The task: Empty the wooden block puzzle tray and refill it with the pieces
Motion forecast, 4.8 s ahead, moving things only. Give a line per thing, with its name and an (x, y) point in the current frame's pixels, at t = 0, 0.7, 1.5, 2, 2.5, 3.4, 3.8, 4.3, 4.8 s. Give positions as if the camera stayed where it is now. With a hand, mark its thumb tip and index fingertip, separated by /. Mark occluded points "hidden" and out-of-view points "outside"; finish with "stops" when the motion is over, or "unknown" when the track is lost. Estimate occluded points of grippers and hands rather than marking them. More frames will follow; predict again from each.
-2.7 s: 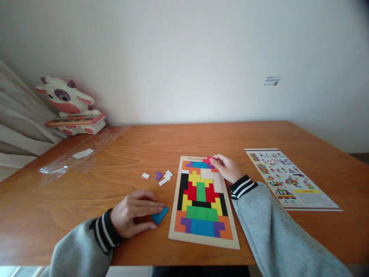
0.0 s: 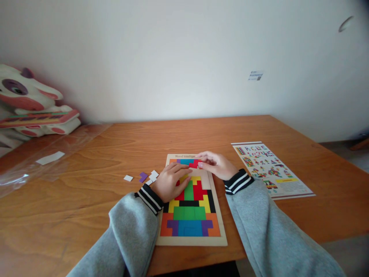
red puzzle piece: (195, 164) (194, 168) (197, 172) stops
left hand: (189, 178)/(195, 171) (190, 179)/(195, 167) (193, 184)/(198, 176) (194, 185)/(199, 178) (193, 185)/(199, 178) (193, 185)/(202, 176) (193, 186)/(198, 183) (157, 168)/(161, 163) (150, 198)/(153, 168)
right hand: (199, 164)/(195, 160) (196, 171)/(192, 172) (204, 171)/(197, 170) (202, 172)/(198, 169) (202, 176)/(199, 174) (204, 168)/(201, 166) (201, 170)/(200, 164) (203, 167)/(201, 165) (203, 167)/(201, 166)

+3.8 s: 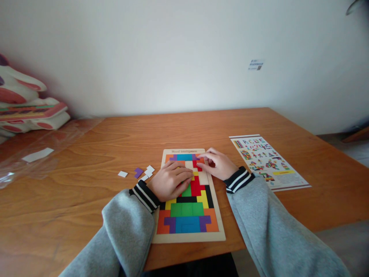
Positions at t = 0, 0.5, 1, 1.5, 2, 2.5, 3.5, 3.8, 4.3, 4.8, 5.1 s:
blue L-shaped puzzle piece: hidden (143, 205) (143, 205) (146, 189) (146, 182) stops
purple puzzle piece: (138, 172) (138, 172) (138, 172) (138, 172) (138, 173) (140, 167) (139, 166) (152, 163) (178, 158) (188, 160) (186, 163)
left hand: (190, 181)/(195, 178) (152, 163)/(157, 158) (145, 194)/(148, 164) (148, 182)/(148, 159) (132, 169)/(113, 177) (136, 165)/(131, 172) (145, 166)/(147, 161) (158, 164)/(158, 163) (178, 155)/(180, 155) (187, 157)/(188, 159) (187, 159)/(187, 161)
right hand: (198, 164)/(197, 159) (200, 161)/(198, 159) (200, 161)/(198, 160) (201, 161)/(198, 160) (201, 161)/(198, 160) (200, 162)/(198, 160) (200, 161)/(198, 160) (200, 159)/(198, 159) (187, 161)/(185, 160) (189, 157)/(188, 159) (187, 163)/(188, 162)

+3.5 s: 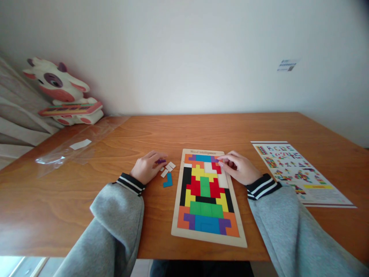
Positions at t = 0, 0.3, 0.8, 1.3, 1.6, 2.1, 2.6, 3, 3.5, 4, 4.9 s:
purple puzzle piece: (161, 162) (174, 160) (202, 157) (211, 158) (209, 161) (212, 163) (211, 160) (208, 164) stops
left hand: (166, 162)/(168, 158) (180, 161)/(179, 160) (200, 155)/(201, 155) (209, 157)/(209, 159) (209, 159)/(208, 161) (202, 165)/(206, 163) (203, 167)/(207, 162) (204, 168)/(209, 164) (206, 171)/(209, 168) (206, 171)/(209, 169) (169, 190)/(173, 169)
right hand: (220, 163)/(218, 162) (220, 160)/(218, 160) (209, 161)/(206, 160) (211, 158)/(208, 159) (209, 163)/(208, 163) (213, 159)/(210, 159) (213, 159)/(209, 155) (210, 162)/(206, 162) (209, 162)/(207, 163) (214, 165)/(212, 158) (219, 157)/(216, 155)

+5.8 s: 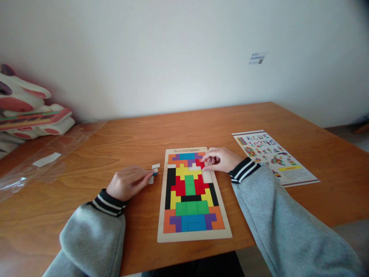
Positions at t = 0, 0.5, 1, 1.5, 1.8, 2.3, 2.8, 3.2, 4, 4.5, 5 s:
red puzzle piece: (200, 164) (199, 154) (195, 164) (194, 166) (193, 168) (192, 166) (192, 166) (192, 166) (192, 165) (192, 164) (199, 150)
right hand: (202, 170)/(203, 164) (205, 154)/(203, 156) (202, 164)/(198, 165) (201, 160)/(194, 162) (201, 170)/(194, 168) (200, 164)/(194, 161) (197, 165)/(196, 162) (193, 166)/(196, 163) (195, 165)/(196, 162) (196, 161)/(196, 162) (204, 150)/(204, 152)

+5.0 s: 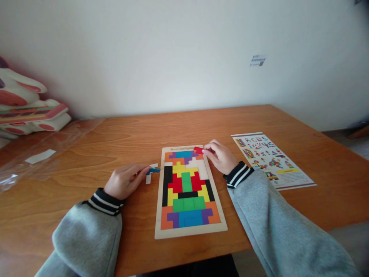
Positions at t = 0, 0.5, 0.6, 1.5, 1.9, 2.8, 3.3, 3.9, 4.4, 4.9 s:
red puzzle piece: (198, 150) (202, 149) (202, 149) (205, 142) (204, 142) (204, 144) (202, 151) (200, 151) (198, 160) (201, 160)
blue L-shaped puzzle piece: (154, 171) (153, 171) (153, 169) (189, 169) (204, 169) (199, 171) (200, 169) (196, 166) (196, 172) (197, 167)
left hand: (148, 171)/(150, 169) (148, 171)/(149, 169) (147, 169)/(149, 168) (202, 168)/(198, 170) (208, 183)/(206, 178) (197, 177)/(199, 175) (190, 175)/(200, 174) (195, 183)/(199, 175) (190, 173)/(195, 167) (188, 171)/(193, 166)
right hand: (203, 150)/(203, 153) (207, 147)/(205, 148) (206, 148)/(203, 145) (208, 143)/(203, 140) (207, 144)/(203, 141) (204, 148)/(204, 145) (200, 155)/(206, 154) (200, 160)/(197, 160) (196, 175)/(197, 169) (198, 170)/(200, 166)

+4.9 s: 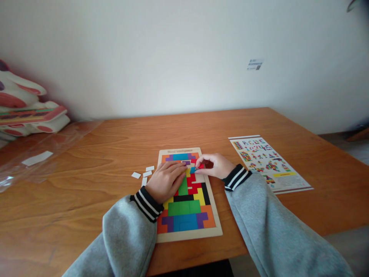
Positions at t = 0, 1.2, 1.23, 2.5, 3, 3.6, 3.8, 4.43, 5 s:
red puzzle piece: (197, 163) (187, 154) (186, 154) (212, 145) (213, 147) (213, 149) (213, 150) (191, 153) (186, 163)
blue L-shaped puzzle piece: (194, 170) (174, 165) (174, 165) (185, 162) (190, 161) (190, 162) (190, 163) (189, 163) hidden
purple puzzle piece: hidden (186, 164) (185, 164) (205, 150) (208, 151) (208, 153) (207, 154) (183, 160) (179, 157)
left hand: (184, 175)/(189, 169) (175, 157)/(175, 153) (176, 157)/(174, 153) (187, 158)/(187, 160) (190, 175)/(194, 167) (192, 181)/(196, 168) (192, 181)/(195, 168) (182, 160)/(181, 158) (178, 156)/(178, 156)
right hand: (194, 173)/(197, 169) (183, 169)/(183, 159) (183, 169)/(182, 160) (205, 148)/(207, 143) (208, 150)/(207, 145) (210, 151)/(207, 148) (209, 151)/(207, 148) (191, 160)/(189, 157) (188, 165)/(186, 163)

